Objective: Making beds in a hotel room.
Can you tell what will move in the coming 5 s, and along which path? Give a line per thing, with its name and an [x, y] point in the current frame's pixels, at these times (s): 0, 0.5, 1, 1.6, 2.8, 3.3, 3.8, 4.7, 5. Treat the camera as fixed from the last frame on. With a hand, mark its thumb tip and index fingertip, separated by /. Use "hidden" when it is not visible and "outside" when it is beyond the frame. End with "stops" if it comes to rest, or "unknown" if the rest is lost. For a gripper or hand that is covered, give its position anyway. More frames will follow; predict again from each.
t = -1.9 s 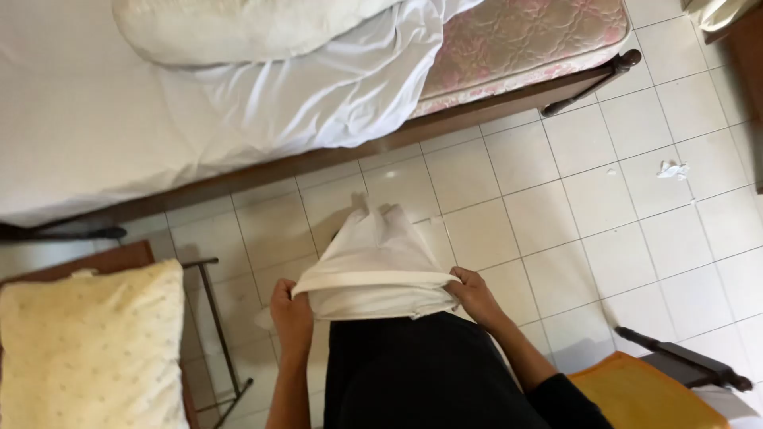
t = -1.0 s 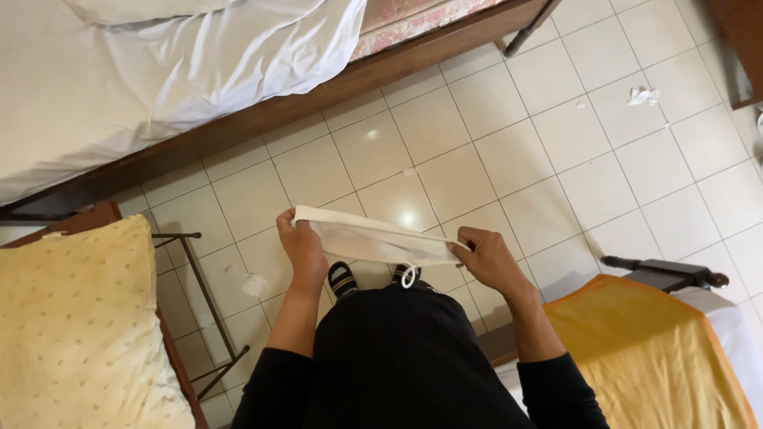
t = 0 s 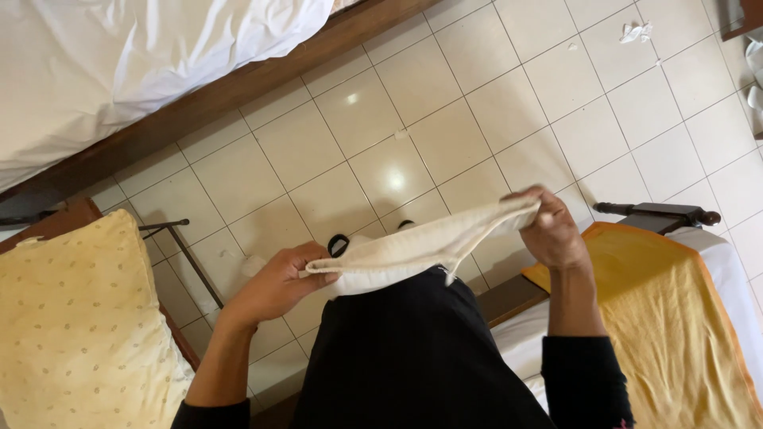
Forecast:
white drawstring bolster cover: [417, 248] [394, 239] [402, 228] [403, 291] [426, 183] [419, 181] [390, 165] outside outside
left hand: [335, 278]/[327, 277] [335, 244]/[352, 243] [333, 227]/[340, 230] [351, 326]/[348, 323] [348, 187]/[346, 176] [337, 200]/[347, 180] [312, 108]/[306, 106] outside outside
right hand: [543, 219]/[521, 200] [444, 202]/[430, 204] [473, 206]/[462, 213] [471, 310]/[463, 300] [511, 183]/[510, 173] [492, 229]/[502, 219] [499, 154]/[507, 144] outside outside

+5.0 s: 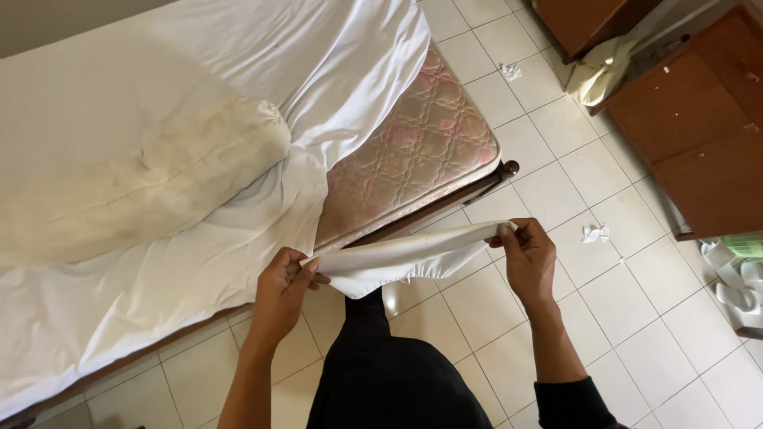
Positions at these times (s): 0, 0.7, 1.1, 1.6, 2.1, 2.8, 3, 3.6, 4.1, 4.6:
white drawstring bolster cover: [405, 260] [406, 89] [406, 52] [401, 87] [399, 64] [394, 83] [388, 69] [380, 71] [391, 70] [382, 111]
left hand: [313, 262]/[314, 264] [347, 85]/[341, 89] [348, 41]/[350, 48] [370, 111]/[368, 116] [352, 69]/[349, 66] [356, 112]/[354, 117] [348, 72]/[344, 82] [353, 82]/[339, 90] [361, 75]/[344, 85] [379, 159]/[377, 176]
right hand: [505, 227]/[501, 228] [464, 51]/[465, 55] [449, 12]/[447, 16] [454, 83]/[456, 85] [454, 49]/[450, 49] [440, 75]/[446, 72] [419, 50]/[428, 52] [410, 57]/[412, 55] [422, 56]/[417, 62] [372, 56]/[367, 71]

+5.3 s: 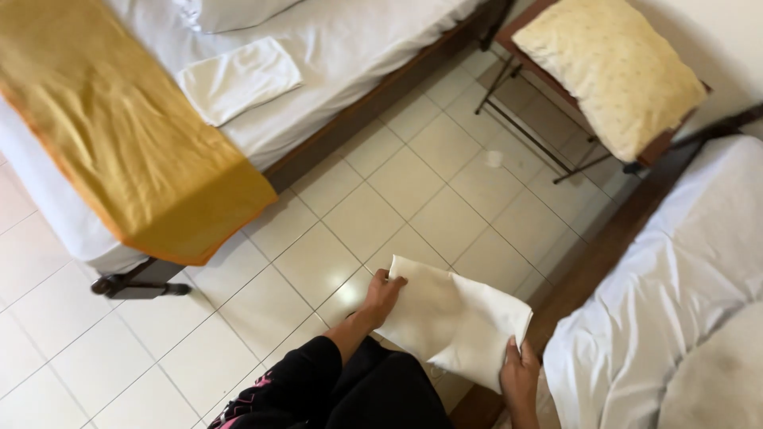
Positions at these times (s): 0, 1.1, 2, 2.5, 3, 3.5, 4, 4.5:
white drawstring bolster cover: [453, 319] [331, 150] [217, 26] [219, 48] [207, 44] [180, 2] outside [178, 12]
left hand: [404, 279]/[398, 278] [280, 124]/[285, 124] [143, 17]/[156, 21] [145, 36]/[156, 41] [135, 38]/[134, 40] outside outside [166, 2]/outside
right hand: [511, 339]/[506, 335] [374, 126]/[373, 125] [265, 0]/outside [267, 22]/[263, 23] [257, 21]/[262, 16] [242, 2]/outside outside outside

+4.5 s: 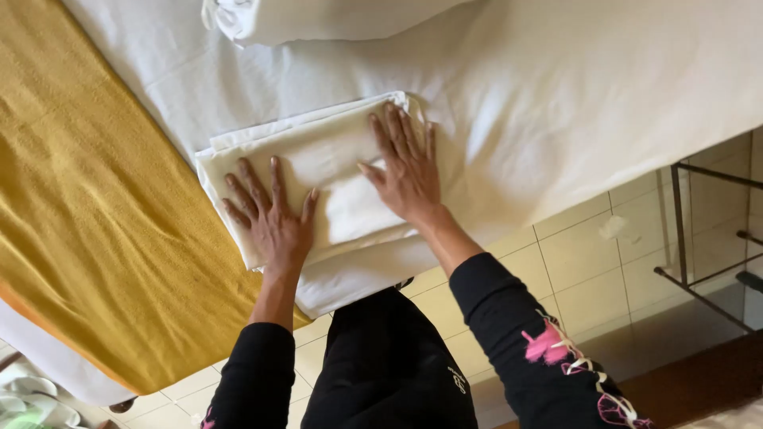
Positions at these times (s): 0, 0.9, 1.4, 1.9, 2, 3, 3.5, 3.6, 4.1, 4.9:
white drawstring bolster cover: [324, 181] [290, 367] [290, 367] [290, 367] [290, 367] hidden hidden hidden hidden hidden
left hand: [313, 191]/[270, 159] [285, 306]/[246, 290] outside outside outside outside outside outside outside outside
right hand: [359, 163]/[366, 117] [381, 296]/[387, 256] [376, 382]/[374, 358] outside outside outside outside outside outside outside

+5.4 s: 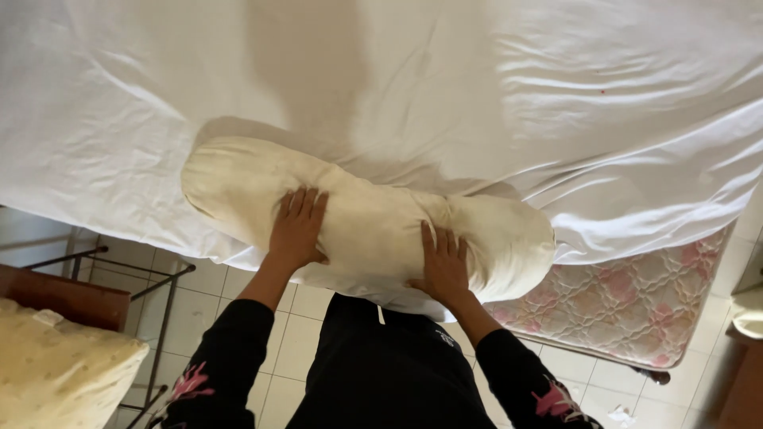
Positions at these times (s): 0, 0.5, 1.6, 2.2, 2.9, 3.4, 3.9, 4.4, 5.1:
cream uncovered bolster: [367, 229] [387, 248] outside outside outside outside stops
yellow patterned pillow: [60, 369] [60, 369] [60, 369] [60, 369] [60, 369] [19, 408] [8, 420] outside outside
left hand: [330, 260]/[324, 189] [345, 290]/[328, 270] outside outside outside outside outside outside outside
right hand: [401, 284]/[424, 222] [431, 275]/[436, 242] outside outside outside outside outside outside outside

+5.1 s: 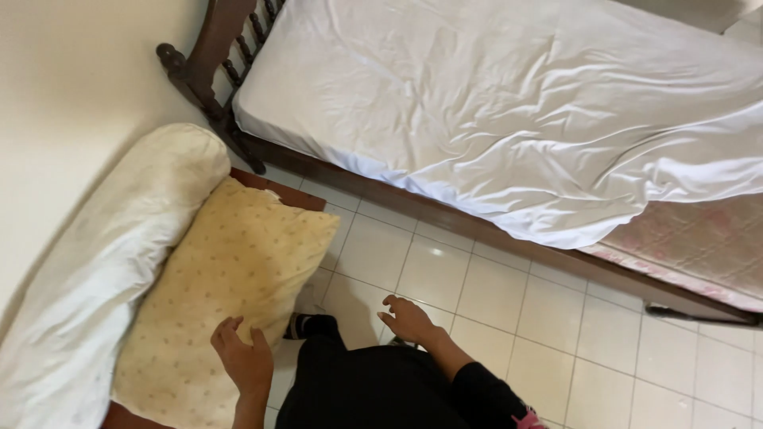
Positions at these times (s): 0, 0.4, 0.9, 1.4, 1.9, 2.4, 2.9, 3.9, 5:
wrinkled white bed sheet: [501, 113] [501, 113] [501, 113] [439, 51] [421, 38] [444, 18] [517, 86] stops
left hand: [256, 330]/[238, 319] [383, 253]/[376, 252] [342, 121]/[348, 126] [281, 69]/[269, 93] [275, 61]/[276, 71] outside/[360, 1] [371, 74]/[365, 87] [485, 174]/[477, 180] [747, 333]/[735, 325]
right hand: [380, 316]/[386, 304] [467, 281]/[468, 275] [421, 130]/[422, 132] [367, 59]/[369, 70] [355, 54]/[358, 63] [361, 49]/[360, 42] [416, 75]/[420, 81] [514, 232]/[509, 240] [755, 365]/[736, 366]

